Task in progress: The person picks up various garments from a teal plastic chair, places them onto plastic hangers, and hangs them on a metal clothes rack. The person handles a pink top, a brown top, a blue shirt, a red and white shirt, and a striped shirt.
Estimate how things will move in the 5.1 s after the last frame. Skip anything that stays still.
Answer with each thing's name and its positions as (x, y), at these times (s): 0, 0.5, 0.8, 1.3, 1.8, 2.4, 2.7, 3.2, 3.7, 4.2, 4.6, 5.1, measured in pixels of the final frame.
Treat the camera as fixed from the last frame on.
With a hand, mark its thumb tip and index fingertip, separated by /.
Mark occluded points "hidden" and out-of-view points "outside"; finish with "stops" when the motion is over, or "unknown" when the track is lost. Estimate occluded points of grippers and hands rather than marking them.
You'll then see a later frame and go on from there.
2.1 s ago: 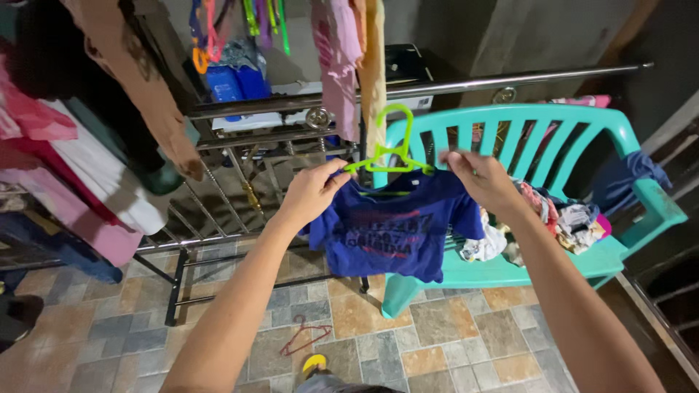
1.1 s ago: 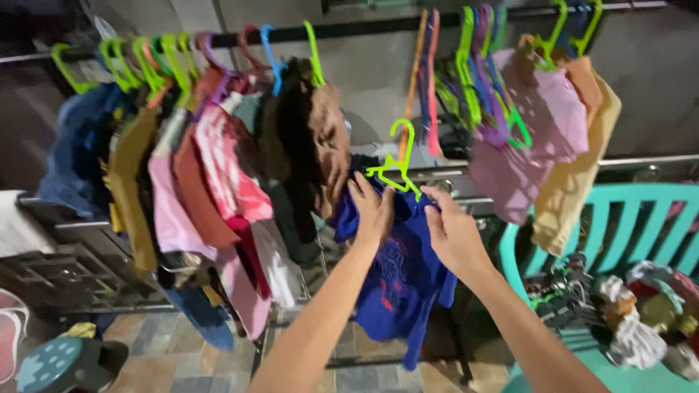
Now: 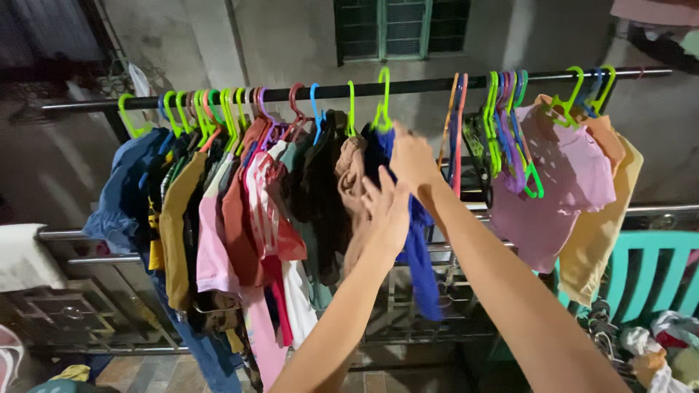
blue printed T-shirt: (410, 218) (659, 294) stops
lime green plastic hanger: (382, 115) (400, 106) hidden hidden hidden hidden hidden hidden hidden hidden hidden hidden
red and white jersey: hidden hidden hidden (681, 314) (681, 314) (669, 302) (694, 273) outside outside outside outside outside
left hand: (403, 188)/(381, 171) (464, 256)/(443, 228) (675, 352)/(647, 331) outside (683, 340)/(674, 333) (631, 331)/(627, 326) (667, 311)/(646, 289) outside outside outside outside outside
right hand: (397, 145)/(394, 122) (433, 232)/(433, 211) (649, 335)/(640, 317) outside outside (650, 322)/(653, 313) outside/(698, 268) outside outside outside outside outside

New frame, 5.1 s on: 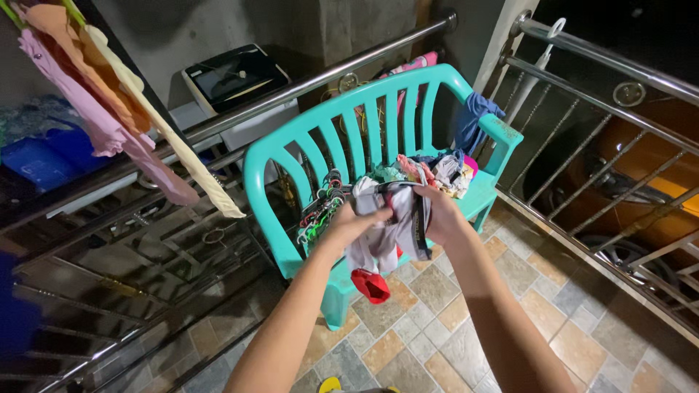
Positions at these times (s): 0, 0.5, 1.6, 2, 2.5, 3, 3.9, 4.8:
red and white jersey: (382, 235) (390, 256) (377, 264) (393, 228) (388, 227) (339, 261) (408, 244) (335, 221)
left hand: (385, 210)/(369, 206) (382, 204)/(387, 212) (362, 207)/(366, 195) (349, 244)/(358, 243) (310, 202)/(341, 194) (307, 210)/(319, 217) (378, 219)/(384, 224) (237, 204)/(261, 201)
right hand: (417, 188)/(403, 189) (391, 213)/(386, 215) (389, 242)/(380, 240) (440, 179)/(413, 172) (449, 214)/(442, 220) (367, 251)/(352, 243) (429, 196)/(429, 174) (377, 183)/(372, 166)

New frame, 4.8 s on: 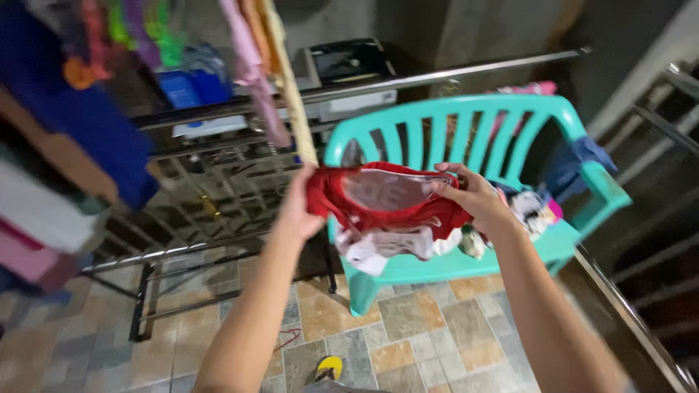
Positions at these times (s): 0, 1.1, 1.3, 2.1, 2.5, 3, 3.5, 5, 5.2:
red and white jersey: (384, 210) (217, 191) (205, 188) (210, 202) (215, 199) (247, 207) (330, 240) (177, 227) (139, 212)
pale pink plastic hanger: hidden hidden hidden (201, 13) (179, 40) (320, 140) (380, 179) (151, 140) (135, 134)
left hand: (309, 165)/(329, 170) (214, 148)/(224, 153) (191, 144)/(201, 143) (201, 154)/(211, 156) (206, 155)/(213, 155) (238, 148)/(248, 144) (293, 193)/(298, 196) (109, 165)/(107, 157) (96, 147)/(96, 139)
right hand: (437, 190)/(438, 174) outside (182, 1)/(183, 1) outside (198, 41)/(199, 36) (319, 152)/(312, 154) (393, 189)/(384, 182) (213, 167)/(220, 150) (163, 175)/(181, 160)

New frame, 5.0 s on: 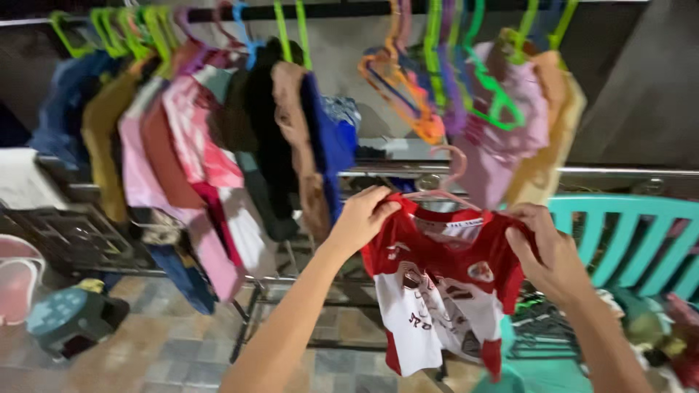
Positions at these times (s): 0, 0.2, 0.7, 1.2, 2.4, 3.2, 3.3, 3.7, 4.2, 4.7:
blue printed T-shirt: (330, 142) (330, 142) (261, 112) (286, 155) stops
lime green plastic hanger: (306, 52) (306, 52) (254, 35) (263, 43) stops
red and white jersey: (439, 278) (385, 249) (348, 176) (315, 140) (310, 136) stops
pale pink plastic hanger: (446, 191) (406, 176) (332, 47) (301, 32) hidden hidden hidden hidden hidden hidden
navy striped shorts: hidden hidden hidden hidden hidden outside outside outside (680, 294) outside
left hand: (397, 205)/(390, 196) (371, 183)/(366, 175) (257, 90)/(275, 104) (315, 136)/(298, 127) (373, 229)/(359, 233) (630, 369)/(632, 353) (623, 361)/(621, 345) (661, 319)/(665, 306) (656, 297)/(661, 285) outside
right hand: (511, 232)/(515, 215) (441, 225)/(451, 212) (361, 87)/(369, 77) (310, 80)/(308, 53) (355, 208)/(381, 186) outside outside outside (660, 302)/(663, 305) outside

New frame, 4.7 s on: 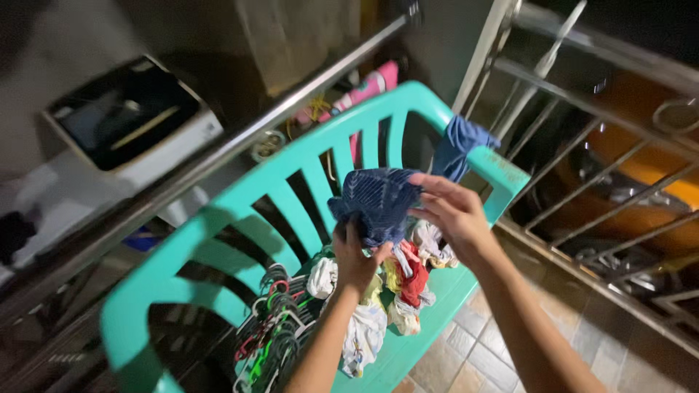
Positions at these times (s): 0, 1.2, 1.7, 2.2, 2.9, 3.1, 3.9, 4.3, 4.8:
navy striped shorts: (378, 203) outside outside outside outside outside outside outside outside
left hand: (384, 245)/(356, 217) outside outside outside outside outside outside outside outside
right hand: (428, 198)/(416, 182) outside outside outside outside unknown

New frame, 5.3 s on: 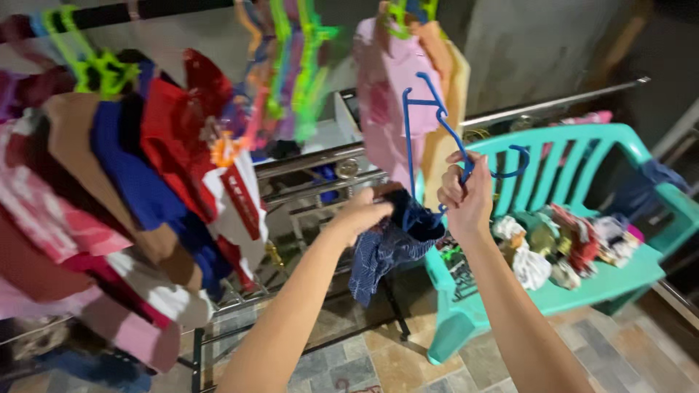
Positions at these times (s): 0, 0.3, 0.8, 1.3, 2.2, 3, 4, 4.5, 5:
navy striped shorts: (391, 242) (457, 264) (556, 273) (520, 226) (451, 164) (381, 71) hidden hidden hidden
blue plastic hanger: (453, 147) (500, 208) (568, 213) (531, 151) (429, 59) (386, 7) hidden hidden hidden
coral pink garment: (562, 221) (562, 221) (562, 221) (562, 221) (562, 221) (562, 221) (562, 221) (562, 221) (545, 215)
left hand: (393, 208)/(398, 190) (425, 226)/(429, 220) (522, 231)/(529, 217) (490, 168)/(485, 158) (395, 89)/(378, 68) (413, 133)/(370, 120) (490, 264)/(484, 251) (519, 251)/(519, 243) (527, 240)/(529, 234)
right hand: (481, 163)/(454, 168) (510, 202)/(502, 224) (560, 218)/(566, 223) (580, 225)/(588, 176) (498, 80)/(500, 68) (400, 90)/(422, 58) (625, 257)/(631, 240) (589, 261)/(582, 253) (548, 233)/(551, 226)

